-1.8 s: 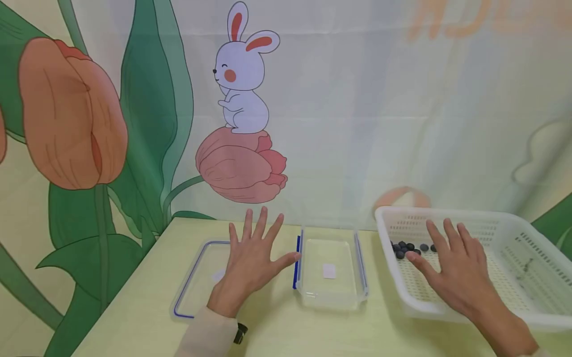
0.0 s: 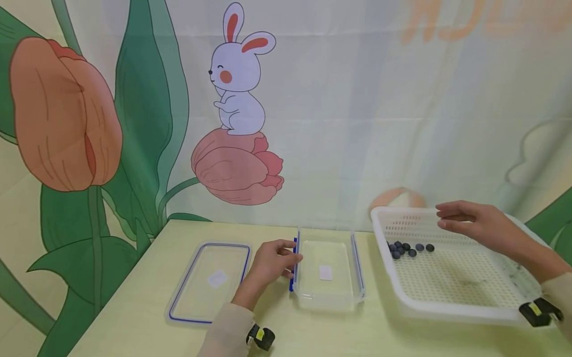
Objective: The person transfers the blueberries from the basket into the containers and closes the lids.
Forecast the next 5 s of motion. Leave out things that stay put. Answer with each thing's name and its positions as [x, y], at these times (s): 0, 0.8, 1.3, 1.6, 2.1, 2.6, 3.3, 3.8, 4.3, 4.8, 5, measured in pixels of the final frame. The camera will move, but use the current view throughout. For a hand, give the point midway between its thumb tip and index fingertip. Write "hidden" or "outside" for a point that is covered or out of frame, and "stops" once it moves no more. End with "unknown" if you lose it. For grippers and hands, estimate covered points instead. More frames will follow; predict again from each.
blueberry: [430, 248] [430, 248] [430, 248] [430, 248] [431, 248] [428, 230] [423, 197] [388, 227] [345, 257] [330, 277] [327, 283]
right hand: [425, 213] [420, 217] [420, 234] [417, 240] [420, 244] [417, 227] [414, 199] [383, 226] [341, 254] [326, 271] [323, 276]

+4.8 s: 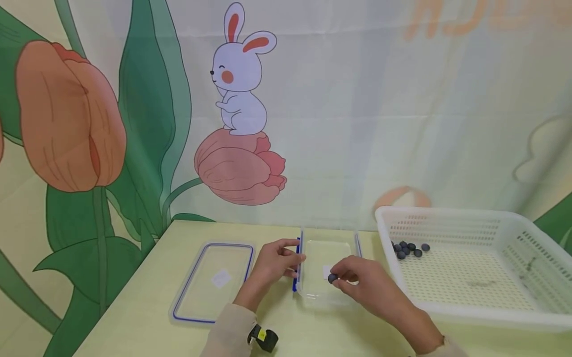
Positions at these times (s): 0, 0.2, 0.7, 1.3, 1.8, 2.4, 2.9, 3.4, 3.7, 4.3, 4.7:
blueberry: [333, 278] [330, 284] [306, 277] stops
blueberry: [425, 247] [425, 247] [425, 247] [425, 247] [425, 247] [425, 247] [425, 247] [425, 248] [425, 247] [419, 204] [418, 202]
right hand: [329, 272] [326, 276] [331, 269] [362, 226] [390, 207] [402, 218] [411, 234] [415, 242] [415, 240] [410, 203] [412, 202]

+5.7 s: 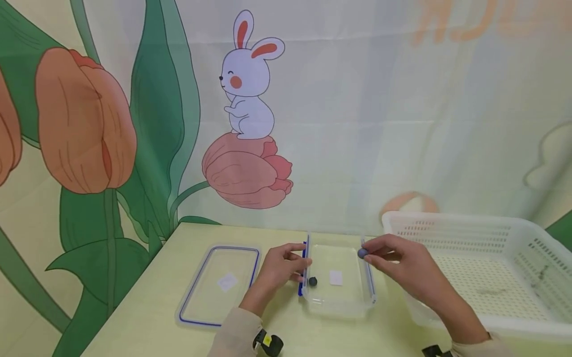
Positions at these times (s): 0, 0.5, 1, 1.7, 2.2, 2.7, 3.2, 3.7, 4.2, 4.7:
blueberry: [362, 253] [332, 286] [310, 294] stops
blueberry: [425, 259] [425, 259] [425, 259] [425, 259] [425, 259] [425, 259] [425, 259] [425, 259] [419, 227] [404, 213]
right hand: [357, 249] [327, 278] [328, 281] [337, 265] [363, 236] [396, 207] [410, 232] [412, 250] [407, 221] [397, 212]

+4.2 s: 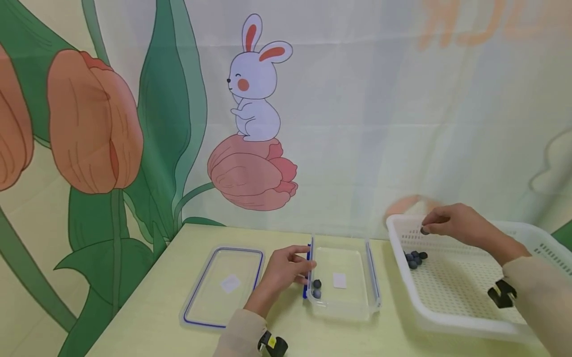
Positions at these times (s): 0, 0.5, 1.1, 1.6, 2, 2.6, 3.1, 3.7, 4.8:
blueberry: [425, 230] [410, 216] [354, 262] [335, 286] [330, 298] stops
right hand: [412, 225] [403, 215] [350, 255] [330, 277] [326, 282] [341, 264] [366, 233] [399, 224] [411, 249]

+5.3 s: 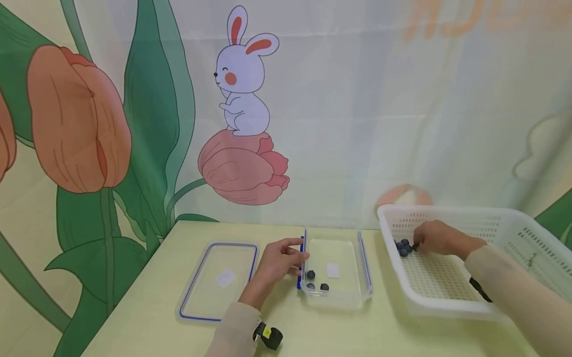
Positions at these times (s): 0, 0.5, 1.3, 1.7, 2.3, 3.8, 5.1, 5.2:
blueberry: [415, 246] [411, 211] [365, 259] [345, 278] [341, 302] stops
blueberry: [408, 249] [408, 249] [408, 249] [408, 249] [408, 249] [408, 249] [406, 221] [406, 211]
right hand: [407, 243] [401, 212] [359, 255] [339, 274] [348, 265] [396, 229] [396, 217] [396, 209]

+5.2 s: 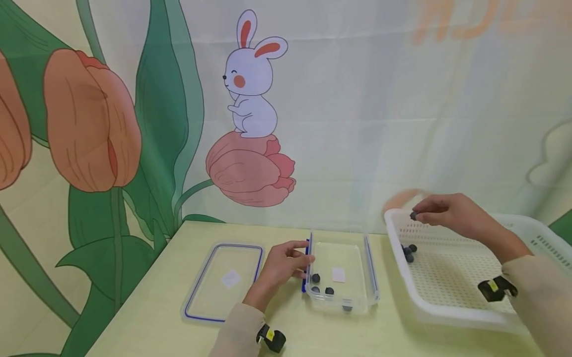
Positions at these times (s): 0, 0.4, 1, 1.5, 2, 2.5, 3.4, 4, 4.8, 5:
blueberry: [414, 215] [403, 212] [351, 254] [336, 274] [332, 306] stops
blueberry: [412, 248] [412, 248] [412, 248] [412, 248] [412, 248] [412, 248] [412, 248] [413, 249] [414, 237] [409, 218]
right hand: [404, 213] [396, 212] [348, 251] [333, 269] [338, 266] [368, 235] [409, 221] [404, 241] [402, 231] [401, 216]

